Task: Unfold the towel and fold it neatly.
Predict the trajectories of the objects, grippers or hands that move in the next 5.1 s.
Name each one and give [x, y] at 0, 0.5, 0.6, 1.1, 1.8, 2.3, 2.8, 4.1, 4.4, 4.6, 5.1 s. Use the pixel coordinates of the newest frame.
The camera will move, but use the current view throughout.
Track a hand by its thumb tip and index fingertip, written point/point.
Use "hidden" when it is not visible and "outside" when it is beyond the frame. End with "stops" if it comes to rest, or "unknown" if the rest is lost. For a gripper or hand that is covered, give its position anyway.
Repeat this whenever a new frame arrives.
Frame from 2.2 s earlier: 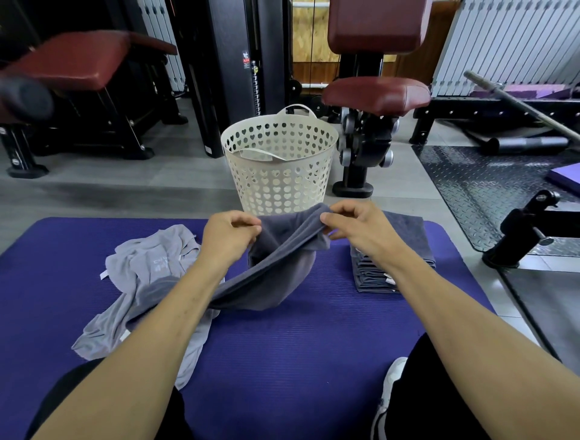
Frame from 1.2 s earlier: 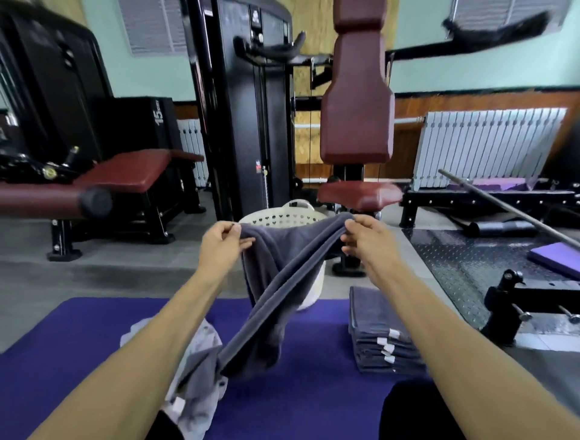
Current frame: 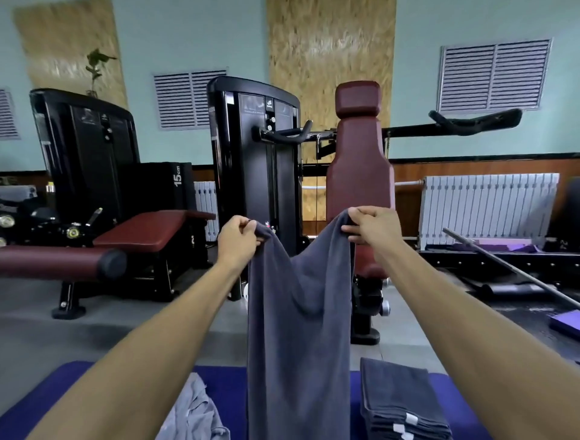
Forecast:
dark gray towel: [301, 336] [304, 252] [298, 254] [291, 342] outside outside outside outside outside outside outside
left hand: [250, 222]/[255, 227] [240, 125]/[245, 126] [233, 126]/[238, 128] [219, 206]/[224, 213] [251, 331]/[251, 336] outside outside outside outside outside outside
right hand: [351, 211]/[346, 213] [352, 123]/[348, 121] [355, 120]/[352, 118] [351, 205]/[344, 205] [317, 329]/[317, 334] outside outside outside outside outside outside

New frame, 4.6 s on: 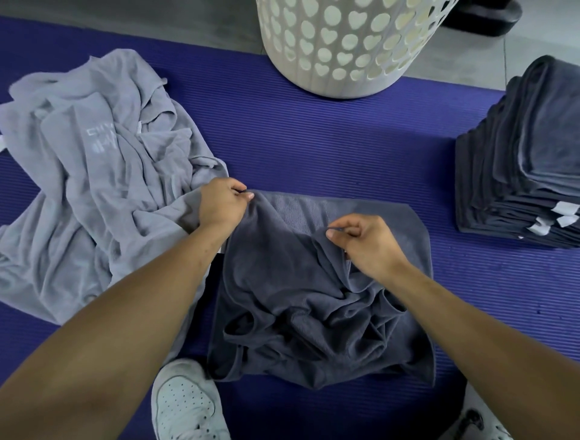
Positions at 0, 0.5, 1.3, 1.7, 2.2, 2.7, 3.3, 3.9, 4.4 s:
dark gray towel: [319, 290] [341, 297] [372, 296] [383, 294] [396, 294] [393, 294] [395, 292] [385, 299] [397, 313]
left hand: [250, 192]/[245, 189] [314, 200]/[311, 203] [343, 217]/[347, 218] [379, 215]/[382, 210] [429, 224]/[438, 219] [426, 230]/[435, 229] [429, 226]/[432, 226] [411, 244]/[413, 237] [401, 240]/[398, 247]
right hand: [327, 228]/[324, 229] [412, 230]/[412, 234] [427, 227]/[432, 231] [433, 213]/[437, 216] [441, 238]/[440, 221] [451, 225]/[453, 212] [447, 228]/[452, 214] [445, 253]/[432, 245] [469, 248]/[460, 258]

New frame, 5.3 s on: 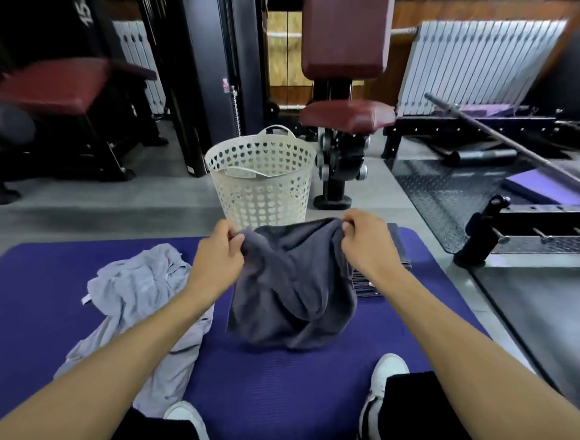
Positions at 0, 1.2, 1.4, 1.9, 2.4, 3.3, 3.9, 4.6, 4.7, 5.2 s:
dark gray towel: [292, 283] [279, 257] [283, 320] [284, 353] [279, 356] [281, 341] [279, 336] [281, 343] stops
left hand: [236, 238]/[237, 242] [214, 254]/[216, 257] [213, 323]/[213, 328] [227, 404]/[226, 406] [226, 353]/[227, 357] [231, 314]/[229, 314] [236, 305]/[234, 301] [248, 302]/[246, 301] [244, 297]/[242, 293] [225, 293]/[226, 288]
right hand: [349, 224]/[344, 230] [349, 255]/[340, 255] [352, 319]/[345, 320] [354, 406]/[347, 408] [300, 345]/[297, 350] [251, 302]/[242, 294] [253, 296]/[247, 296] [265, 301]/[255, 294] [265, 299]/[256, 289] [261, 300]/[256, 290]

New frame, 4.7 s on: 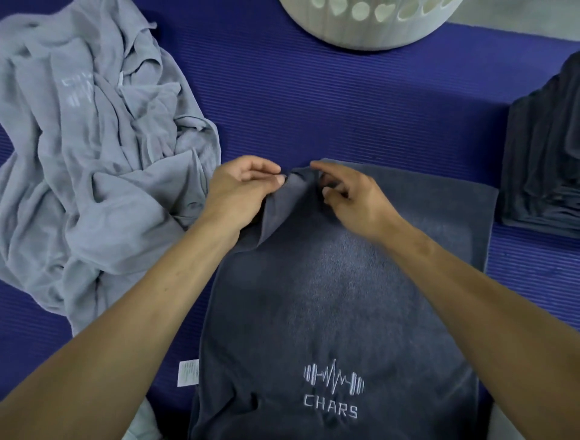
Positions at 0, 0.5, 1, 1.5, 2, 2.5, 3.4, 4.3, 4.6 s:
dark gray towel: [346, 299] [349, 297] [352, 333] outside [367, 377] [373, 356] outside outside [367, 409]
left hand: [282, 180]/[279, 172] [242, 154]/[246, 143] [292, 198]/[300, 193] [343, 347]/[361, 341] outside outside outside outside outside
right hand: [327, 190]/[312, 161] [317, 189]/[310, 162] [382, 225]/[369, 220] outside/[478, 432] outside outside outside outside outside

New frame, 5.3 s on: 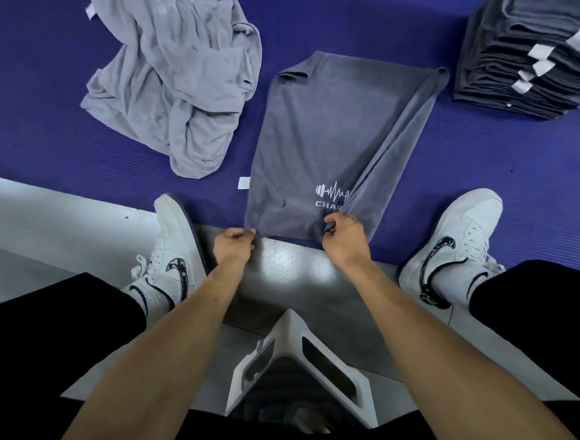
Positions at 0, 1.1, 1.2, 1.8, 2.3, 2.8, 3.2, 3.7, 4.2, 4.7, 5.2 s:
dark gray towel: [333, 150] [332, 148] [332, 148] [328, 151] [338, 151] [381, 182] [403, 279] outside [371, 167] [360, 201] [363, 185]
left hand: [254, 228]/[250, 231] [247, 234]/[243, 234] [247, 235]/[243, 234] [262, 227]/[262, 215] [257, 182]/[259, 180] outside unknown
right hand: [332, 233]/[327, 218] [327, 233]/[321, 219] [328, 233]/[322, 219] [336, 213]/[335, 215] [382, 199]/[373, 189] outside unknown

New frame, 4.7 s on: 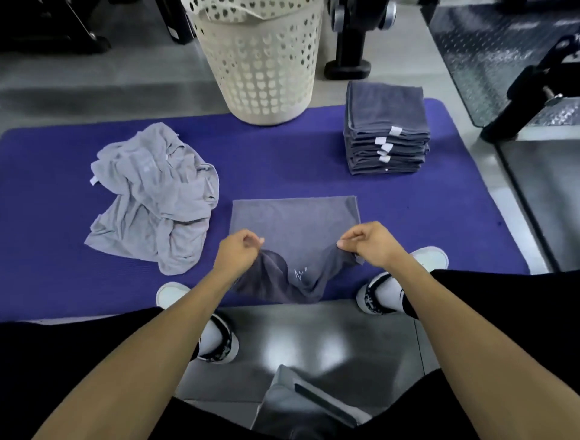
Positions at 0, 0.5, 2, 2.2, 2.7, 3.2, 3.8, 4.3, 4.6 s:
dark gray towel: [295, 245] [295, 235] [317, 232] [317, 230] [301, 226] [304, 169] [282, 169] [277, 168] [298, 171]
left hand: [262, 241]/[260, 248] [324, 236]/[323, 236] [349, 196]/[345, 194] [348, 191]/[345, 191] [304, 187]/[306, 188] [244, 114]/[246, 116] [215, 115]/[219, 117] [207, 125]/[212, 123] [228, 141]/[233, 145]
right hand: [337, 244]/[341, 246] [334, 232]/[338, 231] [361, 252]/[362, 259] [361, 253]/[364, 262] [366, 238]/[376, 252] [361, 130]/[374, 143] [342, 91]/[360, 111] [326, 102]/[347, 120] [353, 108]/[373, 124]

